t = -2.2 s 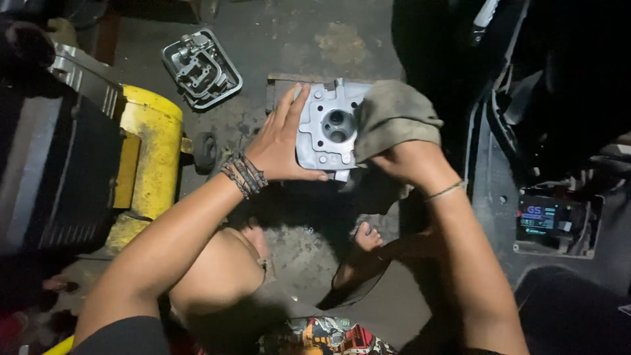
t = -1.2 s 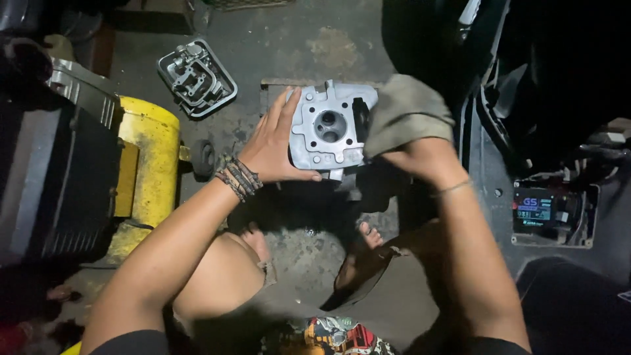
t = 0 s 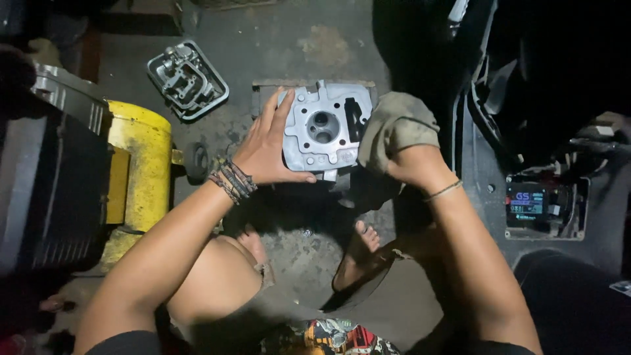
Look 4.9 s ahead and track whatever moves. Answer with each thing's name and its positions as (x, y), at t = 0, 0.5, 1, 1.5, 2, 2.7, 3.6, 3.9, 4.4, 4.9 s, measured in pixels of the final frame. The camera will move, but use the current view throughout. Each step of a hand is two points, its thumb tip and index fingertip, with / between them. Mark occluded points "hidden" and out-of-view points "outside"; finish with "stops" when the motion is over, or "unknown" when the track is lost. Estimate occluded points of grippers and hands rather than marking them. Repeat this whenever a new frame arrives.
grey-brown cloth rag: (398, 128) (399, 117) (400, 114) (374, 127) (366, 125) (364, 128) (344, 126) (341, 121) (362, 124) (392, 118)
silver engine cylinder head: (325, 127) (324, 126) (324, 125) (324, 127) (318, 130) (319, 130) (307, 118) (300, 111) (315, 123) (330, 128)
left hand: (314, 178)/(293, 89) (313, 179)/(292, 89) (313, 178)/(292, 89) (314, 178)/(294, 89) (317, 180)/(296, 92) (306, 184)/(292, 91) (314, 173)/(284, 79) (315, 175)/(285, 80) (307, 178)/(281, 79) (298, 170)/(270, 75)
right hand: (372, 146)/(384, 128) (375, 141)/(393, 141) (396, 129)/(414, 131) (373, 142)/(376, 142) (349, 148)/(359, 125) (343, 157)/(347, 127) (314, 158)/(332, 141) (303, 156)/(325, 142) (326, 163)/(347, 131) (354, 149)/(378, 128)

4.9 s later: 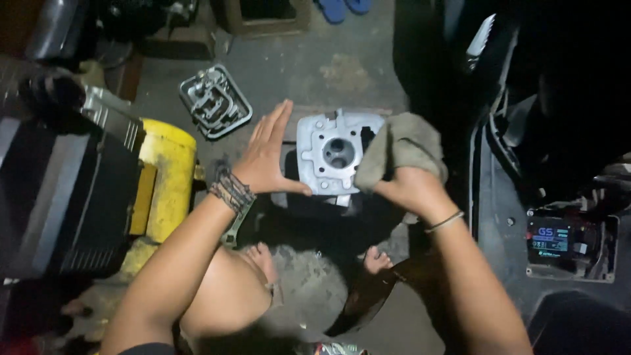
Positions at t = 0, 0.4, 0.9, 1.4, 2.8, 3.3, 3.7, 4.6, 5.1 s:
grey-brown cloth rag: (406, 147) (411, 141) (434, 129) (440, 149) (407, 136) (410, 130) (446, 132) (512, 160) (456, 179)
left hand: (311, 193)/(289, 102) (318, 180)/(295, 101) (298, 103)/(301, 79) (296, 107)/(294, 125) (365, 138)/(334, 150) (369, 134)/(335, 148) (384, 140)/(351, 158) (283, 114)/(267, 103) (303, 107)/(299, 103)
right hand: (367, 176)/(392, 156) (378, 166)/(397, 148) (416, 112)/(402, 118) (454, 126)/(433, 141) (387, 123)/(388, 142) (390, 120)/(388, 135) (447, 110)/(434, 129) (466, 162)/(462, 156) (390, 211)/(394, 188)

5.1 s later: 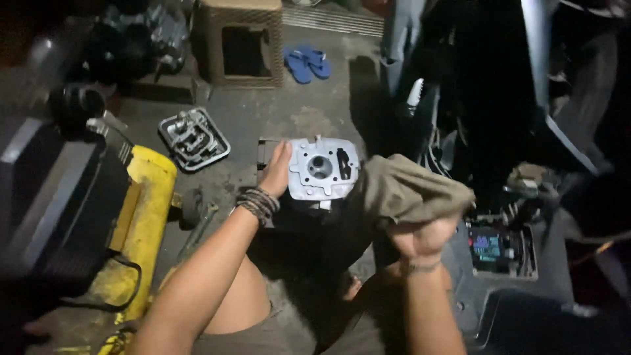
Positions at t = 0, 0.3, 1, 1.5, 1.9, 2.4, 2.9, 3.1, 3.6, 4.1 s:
grey-brown cloth rag: (410, 192) (330, 205) (326, 181) (326, 187) (323, 188) (325, 182) (323, 191) (325, 183) (329, 195) (330, 194)
silver engine cylinder head: (322, 169) (316, 162) (322, 153) (328, 160) (322, 161) (337, 163) (319, 160) (331, 160) (324, 161) (323, 161)
left hand: (289, 141)/(282, 142) (288, 136)/(295, 133) (287, 136)/(305, 146) (290, 146)/(303, 153) stops
right hand: (364, 221)/(364, 204) (299, 230)/(303, 213) (271, 189)/(288, 194) (263, 185)/(287, 205) (267, 196)/(291, 198) (262, 181)/(290, 197) (256, 200)/(284, 215) (265, 185)/(291, 203) (279, 210)/(298, 200) (272, 213)/(292, 191)

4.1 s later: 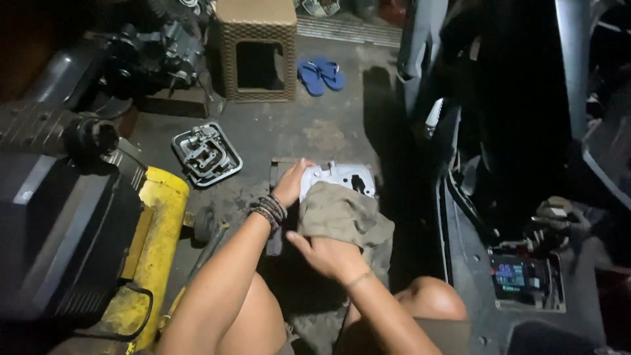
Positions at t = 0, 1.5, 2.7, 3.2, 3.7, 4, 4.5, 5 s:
grey-brown cloth rag: (346, 217) (345, 204) (346, 212) (341, 219) (342, 221) (342, 223) (342, 217) (343, 215)
left hand: (302, 162)/(315, 168) (289, 158)/(314, 164) (287, 151)/(316, 166) (292, 154)/(316, 168) (303, 158)/(318, 167) stops
right hand: (287, 237)/(307, 211) (290, 210)/(302, 208) (273, 202)/(296, 218) (277, 234)/(298, 203) (283, 239)/(302, 209) stops

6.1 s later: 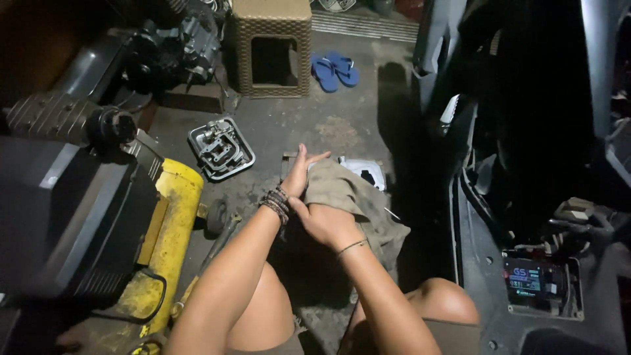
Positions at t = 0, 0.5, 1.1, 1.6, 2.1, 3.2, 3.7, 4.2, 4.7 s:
grey-brown cloth rag: (353, 195) (357, 196) (354, 216) (348, 205) (349, 207) (355, 205) (347, 199) (350, 206) (351, 218)
silver engine cylinder head: (359, 173) (358, 175) (343, 181) (344, 178) (348, 175) (362, 182) (359, 177) (356, 179) (350, 184)
left hand: (297, 143)/(329, 150) (298, 143)/(316, 152) (297, 151)/(326, 165) (297, 149)/(314, 157) (302, 142)/(326, 160) (302, 152)/(319, 158) (299, 148)/(317, 155) (298, 145)/(323, 165) (305, 151)/(325, 169)
right hand: (286, 194)/(306, 188) (293, 190)/(308, 173) (285, 218)/(305, 199) (290, 215)/(309, 193) (285, 217)/(311, 193) (282, 205)/(312, 198) (286, 212)/(306, 189) (284, 214)/(310, 188) (299, 236)/(317, 212)

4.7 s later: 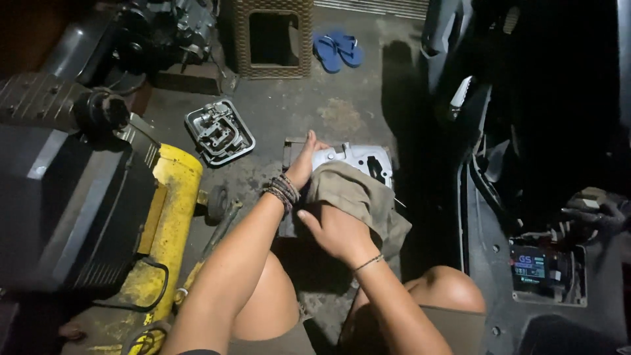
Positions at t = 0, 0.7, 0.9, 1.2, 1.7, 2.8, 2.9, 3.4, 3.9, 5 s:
grey-brown cloth rag: (357, 196) (363, 221) (364, 220) (361, 223) (357, 214) (380, 213) (377, 208) (372, 198) (375, 214) (384, 207)
silver engine cylinder head: (354, 162) (350, 170) (351, 173) (347, 174) (349, 171) (353, 174) (351, 175) (350, 171) (354, 171) (356, 171)
left hand: (308, 127)/(328, 146) (313, 123)/(328, 142) (315, 125)/(329, 143) (313, 127)/(328, 145) (311, 124)/(327, 142) (318, 136)/(317, 135) (319, 138)/(318, 138) (317, 137)/(328, 138) (321, 137)/(330, 139) (323, 137)/(331, 139)
right hand: (305, 215)/(321, 190) (326, 249)/(343, 216) (312, 247)/(339, 209) (316, 252)/(339, 213) (309, 242)/(327, 206) (336, 243)/(366, 202) (335, 233)/(367, 192) (327, 221)/(355, 179) (337, 235)/(367, 204) (351, 214)/(369, 193)

